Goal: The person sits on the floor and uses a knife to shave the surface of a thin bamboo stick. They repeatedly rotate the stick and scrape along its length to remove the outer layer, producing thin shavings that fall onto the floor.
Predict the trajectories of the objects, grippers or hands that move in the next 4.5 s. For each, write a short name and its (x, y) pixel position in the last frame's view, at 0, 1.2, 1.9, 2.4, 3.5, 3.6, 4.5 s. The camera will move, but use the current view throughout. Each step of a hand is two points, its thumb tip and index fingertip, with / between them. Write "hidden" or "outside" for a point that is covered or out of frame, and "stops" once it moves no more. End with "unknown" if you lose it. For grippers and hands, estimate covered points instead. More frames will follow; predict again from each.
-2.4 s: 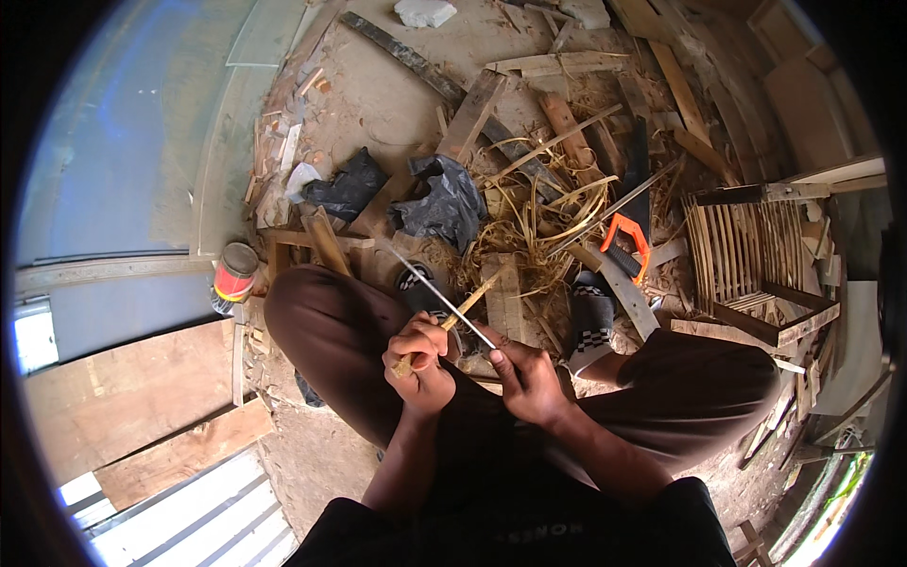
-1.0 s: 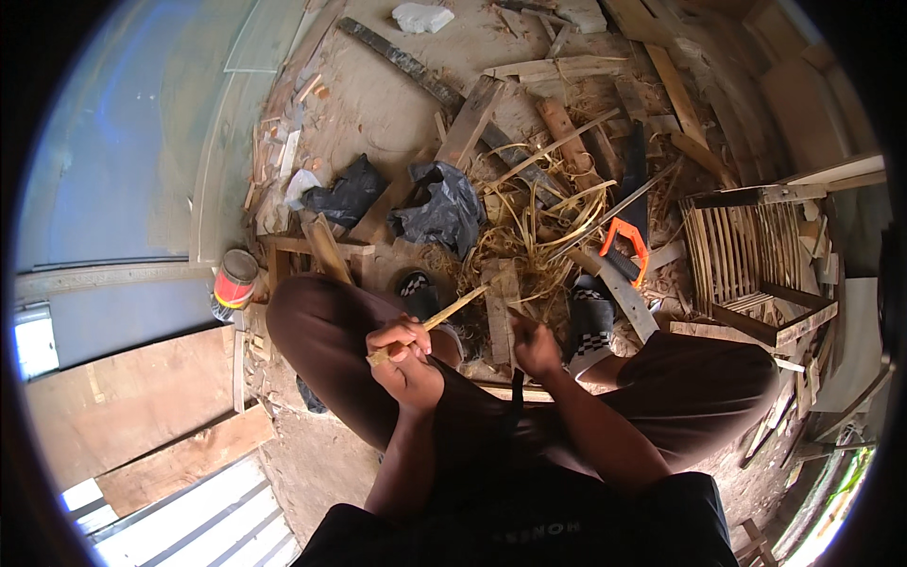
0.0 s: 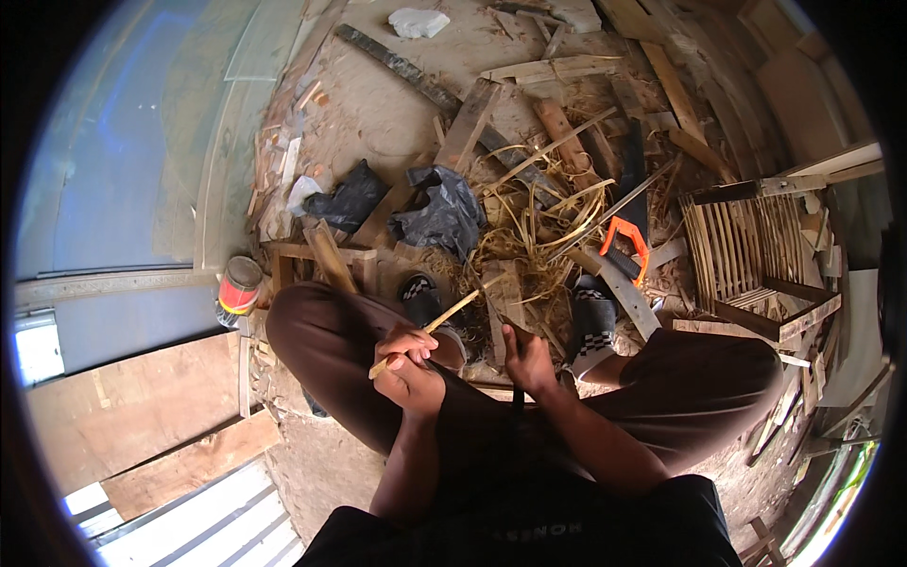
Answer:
thin bamboo stick: (439, 320) (434, 316) (434, 322) (439, 320) (423, 312) (424, 311) (419, 300)
long knife with wooden handle: (509, 323) (504, 308) (502, 316) (503, 305) (443, 295) (464, 305) (504, 300)
left hand: (392, 359)/(419, 343) (380, 347)/(415, 337) (393, 350)/(411, 337) (412, 344)/(429, 328) (332, 302)/(373, 349) (331, 301)/(370, 347) (326, 282)/(364, 329)
right hand: (503, 329)/(501, 328) (507, 314)/(504, 315) (499, 329)/(498, 327) (510, 313)/(510, 320) (469, 325)/(465, 319) (479, 327)/(483, 334) (502, 312)/(500, 319)

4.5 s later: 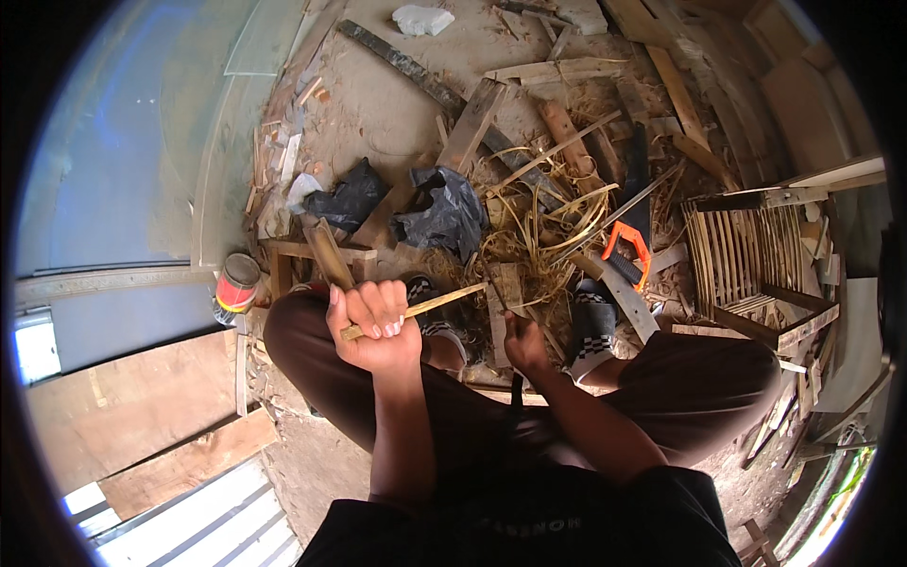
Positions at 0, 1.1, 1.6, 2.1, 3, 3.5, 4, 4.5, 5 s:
thin bamboo stick: (422, 308) (412, 319) (411, 318) (415, 313) (420, 330) (417, 329) (423, 329) (425, 319) (430, 325)
long knife with wooden handle: (503, 303) (446, 299) (468, 300) (510, 307) (484, 315) (473, 292) (452, 305) (456, 293) (454, 287)
left hand: (327, 290)/(366, 338) (312, 318)/(352, 358) (309, 311)/(350, 352) (311, 311)/(353, 351) (325, 351)/(378, 368) (341, 348)/(381, 362) (348, 354)/(382, 368) (339, 344)/(376, 355) (352, 354)/(389, 364)
right hand: (502, 315)/(499, 321) (467, 324)/(465, 315) (481, 319)/(480, 316) (509, 313)/(507, 325) (482, 324)/(487, 344) (478, 319)/(484, 352) (465, 332)/(471, 356) (469, 325)/(478, 347) (468, 316)/(470, 335)

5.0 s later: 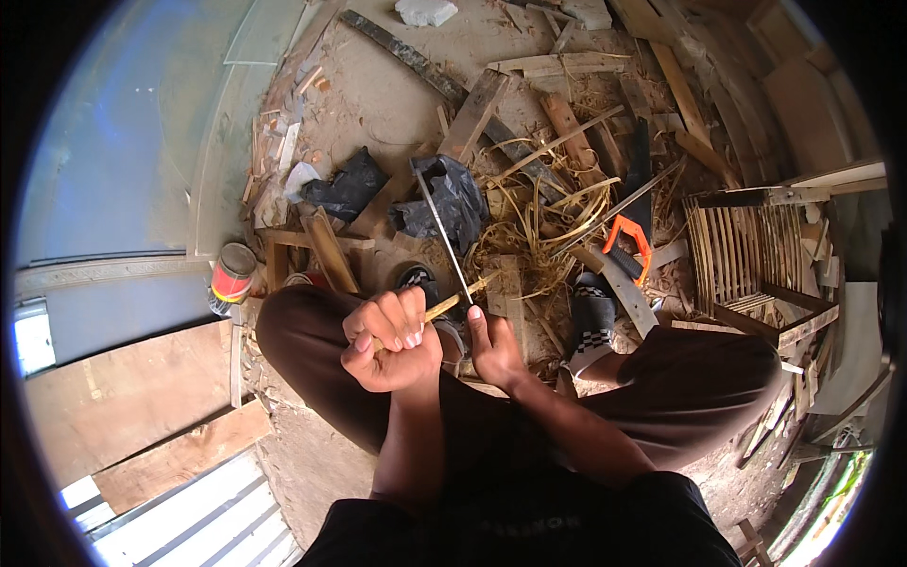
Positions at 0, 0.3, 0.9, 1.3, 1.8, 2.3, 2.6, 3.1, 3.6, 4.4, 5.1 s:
long knife with wooden handle: (459, 275) (472, 271) (480, 266) (478, 269) (480, 268) (492, 279) (457, 276) (442, 281) (455, 282) (456, 287) (484, 272)
left hand: (354, 338)/(392, 349) (358, 333)/(393, 349) (359, 334)/(396, 345) (363, 335)/(396, 347) (350, 327)/(388, 339) (359, 328)/(390, 341) (358, 329)/(385, 346) (345, 365)/(407, 338) (341, 368)/(413, 343) (326, 347)/(408, 343) (327, 339)/(406, 339)
right hand: (472, 304)/(473, 325) (478, 304)/(482, 332) (489, 293)/(489, 329) (487, 293)/(489, 321) (483, 293)/(487, 321) (493, 289)/(494, 321) (471, 303)/(468, 322) (460, 311)/(466, 329) (468, 313)/(476, 339) (470, 315)/(475, 330) (494, 291)/(496, 317)

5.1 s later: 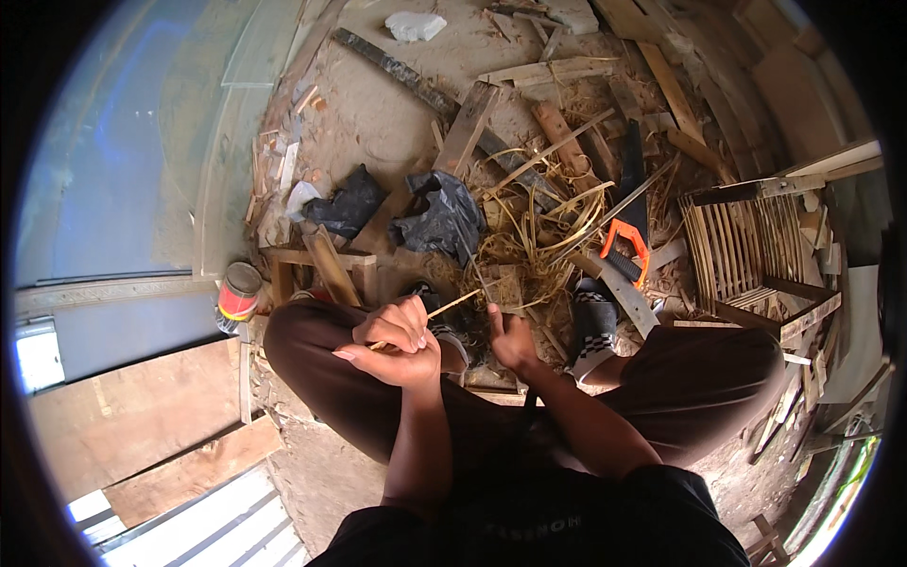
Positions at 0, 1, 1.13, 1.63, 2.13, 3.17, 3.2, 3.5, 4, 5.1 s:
thin bamboo stick: (435, 313) (383, 267) (328, 181) (405, 182) (436, 200) (465, 200) (471, 196) (498, 164) (471, 166) (495, 125)
long knife with wooden handle: (482, 283) (525, 266) (564, 210) (633, 131) (489, 150) (518, 148) (526, 145) (588, 137) (607, 150) (622, 155)
left hand: (327, 355)/(403, 352) (227, 284)/(301, 290) (168, 202)/(226, 189) (305, 100)/(340, 90) (382, 94)/(409, 97) (402, 112)/(431, 116) (412, 117)/(438, 123) (472, 217)/(472, 207) (339, 236)/(364, 216) (323, 152)/(333, 143)
right hand: (492, 301)/(496, 326) (525, 281)/(522, 318) (555, 236)/(549, 278) (596, 148)/(609, 180) (452, 175)/(460, 183) (470, 174)/(474, 177) (478, 164)/(482, 168) (555, 109)/(542, 117) (582, 121)/(575, 125) (606, 123)/(598, 131)

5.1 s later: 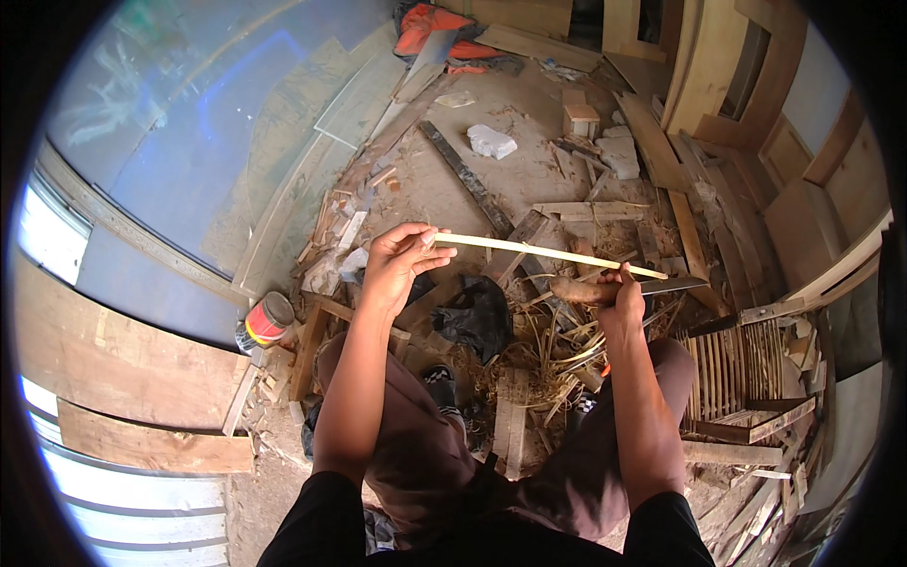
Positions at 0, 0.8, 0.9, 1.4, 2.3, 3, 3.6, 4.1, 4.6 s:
thin bamboo stick: (546, 252) (564, 244) (567, 249) (566, 259) (564, 261) (530, 243) (549, 249) (553, 253) (563, 253)
long knife with wooden handle: (632, 289) (643, 288) (650, 284) (655, 281) (668, 276) (489, 336) (509, 302) (514, 303) (514, 318)
left hand: (427, 234)/(434, 231) (376, 217)/(395, 210) (413, 218)/(438, 221) (447, 255)/(463, 258) (475, 328)/(493, 332) (490, 328)/(495, 349) (501, 332)/(497, 365) (497, 341)/(490, 375) (488, 350)/(476, 382)
right hand: (624, 263)/(617, 269) (643, 260)/(634, 261) (649, 258)/(640, 258) (655, 254)/(643, 251) (676, 253)/(649, 245) (514, 355)/(533, 340) (531, 328)/(555, 325) (537, 329)/(563, 331) (533, 338)/(562, 330)

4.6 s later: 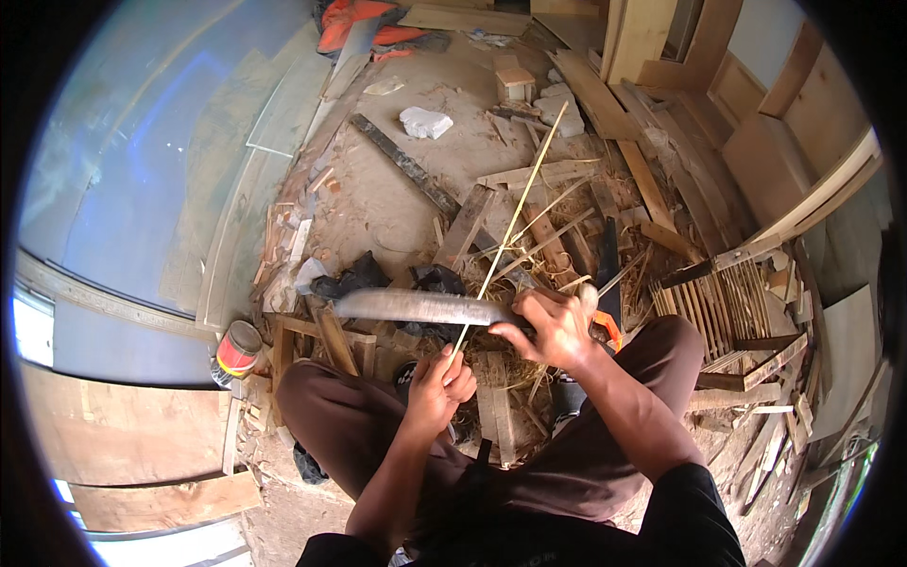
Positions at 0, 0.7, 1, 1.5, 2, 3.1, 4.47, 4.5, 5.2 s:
thin bamboo stick: (510, 230) (529, 266) (531, 298) (580, 296) (522, 277) (525, 274) (508, 271) (505, 275) (506, 260)
long knife with wooden handle: (468, 310) (540, 252) (618, 228) (684, 265) (546, 298) (487, 323) (463, 347) (476, 329) (462, 347)
left hand: (448, 348)/(443, 383) (455, 361)/(448, 395) (444, 380)/(431, 410) (442, 369)/(430, 400) (465, 357)/(484, 385) (481, 365)/(496, 369) (465, 372)/(475, 370) (464, 372)/(475, 370) (456, 363)/(472, 377)
right hand: (493, 327)/(522, 313) (555, 273)/(582, 284) (619, 244)/(630, 259) (685, 266)/(677, 284) (549, 306)/(555, 300) (518, 344)/(522, 335) (501, 354)/(511, 347) (504, 350)/(514, 344) (493, 367)/(499, 355)

